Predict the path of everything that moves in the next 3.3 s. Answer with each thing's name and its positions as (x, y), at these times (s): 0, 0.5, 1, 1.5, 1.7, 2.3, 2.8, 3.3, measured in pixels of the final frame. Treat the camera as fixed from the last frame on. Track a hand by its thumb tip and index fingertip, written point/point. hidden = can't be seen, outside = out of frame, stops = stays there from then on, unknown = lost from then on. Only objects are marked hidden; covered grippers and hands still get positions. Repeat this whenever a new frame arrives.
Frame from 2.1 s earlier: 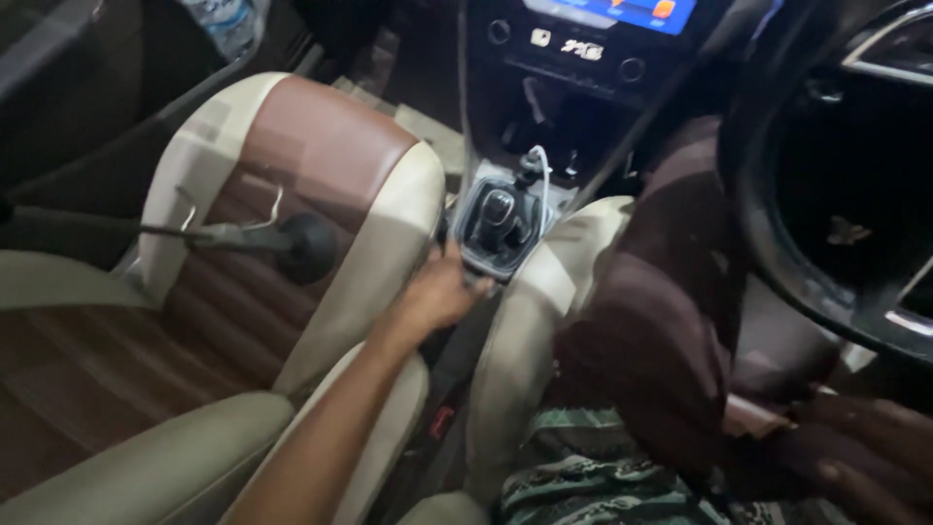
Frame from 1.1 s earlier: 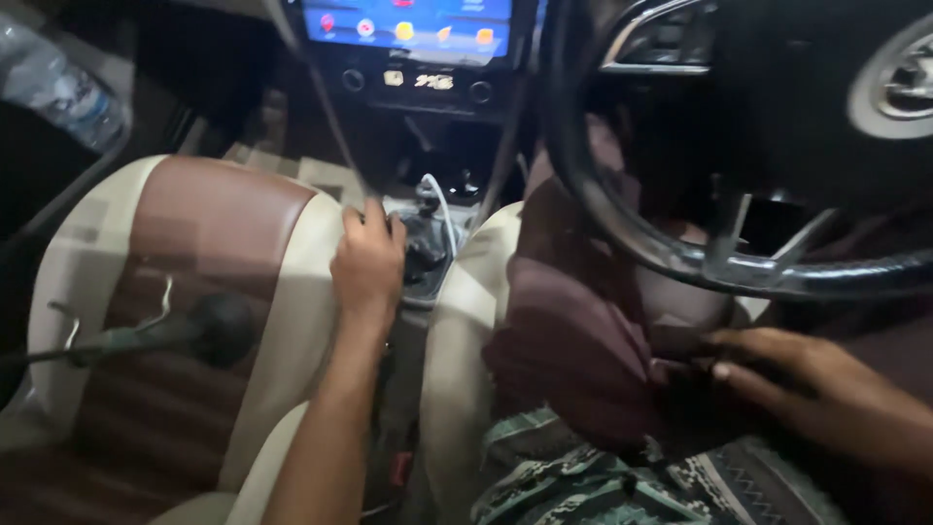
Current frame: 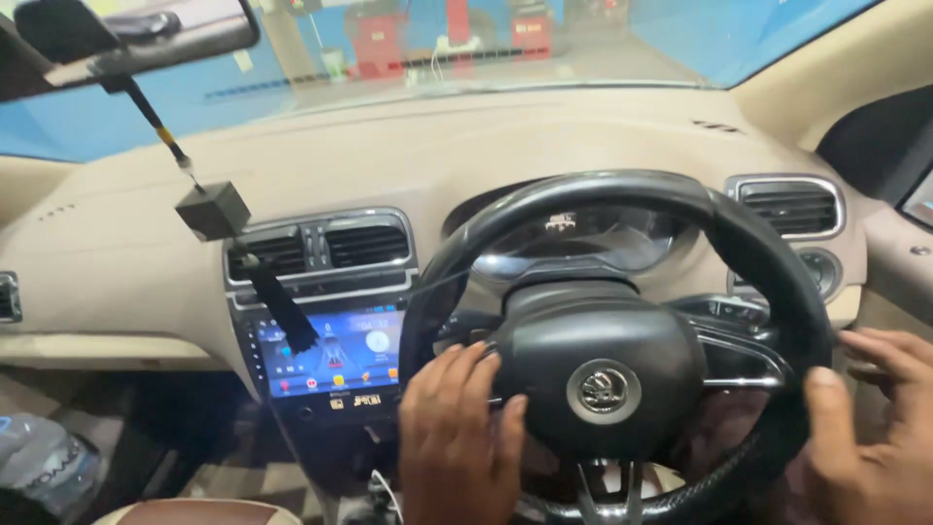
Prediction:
left hand: (504, 394)/(479, 358) (560, 350)/(509, 298) (566, 340)/(511, 310) (571, 337)/(516, 301) (571, 333)/(518, 305) (574, 340)/(519, 312) (576, 391)/(514, 326) (583, 404)/(503, 339)
right hand: (845, 376)/(866, 351) (694, 334)/(701, 300) (706, 293)/(788, 232) (720, 299)/(809, 236) (742, 312)/(823, 246) (702, 266)/(781, 183) (585, 227)/(626, 143) (536, 229)/(572, 149)

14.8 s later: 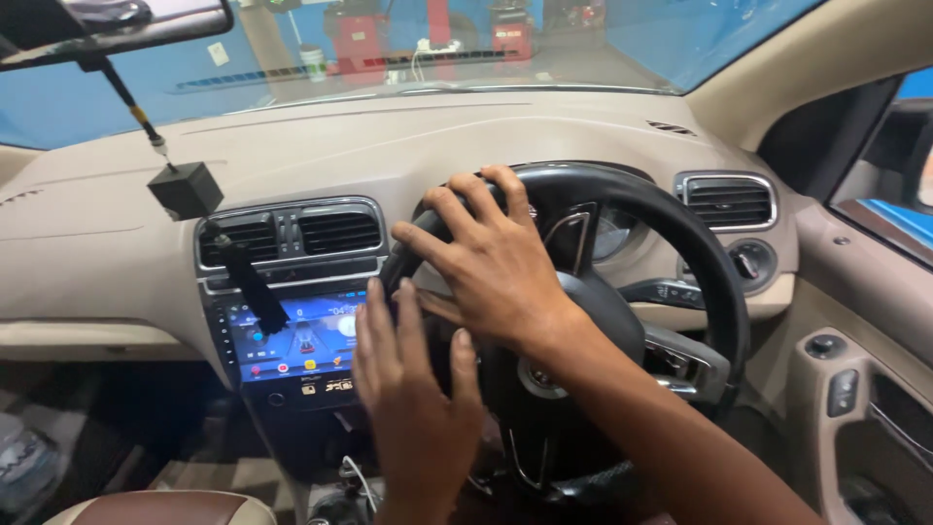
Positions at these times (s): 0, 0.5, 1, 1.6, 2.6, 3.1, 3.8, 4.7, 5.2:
black steering wheel: (555, 346) (556, 341) (558, 343) (560, 348) (561, 345) (565, 340) (567, 336) (575, 337) (581, 336)
left hand: (465, 338)/(395, 286) (477, 333)/(407, 290) (479, 336)/(403, 289) (481, 340)/(405, 294) (482, 341)/(403, 293) (484, 316)/(441, 244) (528, 281)/(509, 193) (578, 217)/(537, 158) (594, 237)/(569, 156)
right hand: (401, 290)/(399, 224) (408, 289)/(408, 225) (410, 290)/(402, 222) (411, 295)/(402, 222) (408, 295)/(405, 223) (454, 249)/(458, 180) (543, 227)/(580, 153) (646, 267)/(729, 201) (608, 226)/(648, 139)

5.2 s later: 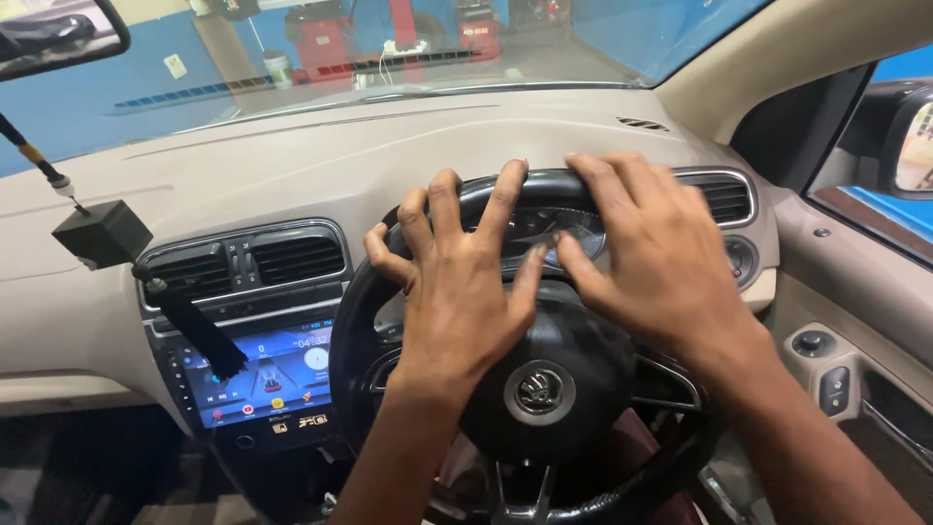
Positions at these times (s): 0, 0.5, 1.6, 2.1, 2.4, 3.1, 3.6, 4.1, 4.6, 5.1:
left hand: (547, 252)/(512, 169) (518, 275)/(510, 179) (513, 274)/(486, 185) (526, 272)/(509, 179) (536, 271)/(535, 179) (546, 276)/(547, 178) (550, 273)/(556, 176) stops
right hand: (559, 241)/(591, 146) (586, 241)/(604, 172) (597, 245)/(657, 170) (574, 240)/(594, 170) (587, 237)/(615, 175) (604, 245)/(636, 185) (613, 251)/(649, 188) stops

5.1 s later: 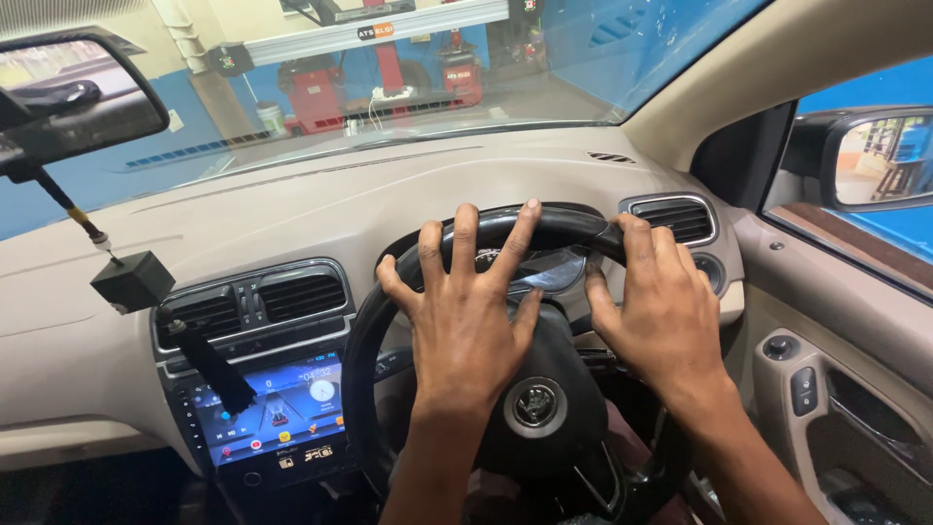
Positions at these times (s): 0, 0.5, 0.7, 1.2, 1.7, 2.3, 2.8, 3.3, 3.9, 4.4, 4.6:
left hand: (538, 296)/(537, 208) (545, 298)/(546, 204) (549, 301)/(557, 202) (559, 301)/(581, 205) (571, 302)/(603, 208) (576, 288)/(602, 208) (579, 289)/(605, 209) (586, 284)/(613, 210) (595, 264)/(551, 191) (582, 257)/(513, 194) (578, 255)/(504, 197)
right hand: (591, 273)/(618, 216) (597, 278)/(626, 222) (606, 284)/(637, 231) (618, 296)/(657, 246) (629, 311)/(677, 266) (639, 326)/(695, 280) (640, 330)/(696, 287) (642, 331)/(701, 289) (637, 284)/(666, 269) (608, 263)/(642, 251) (600, 255)/(639, 242)

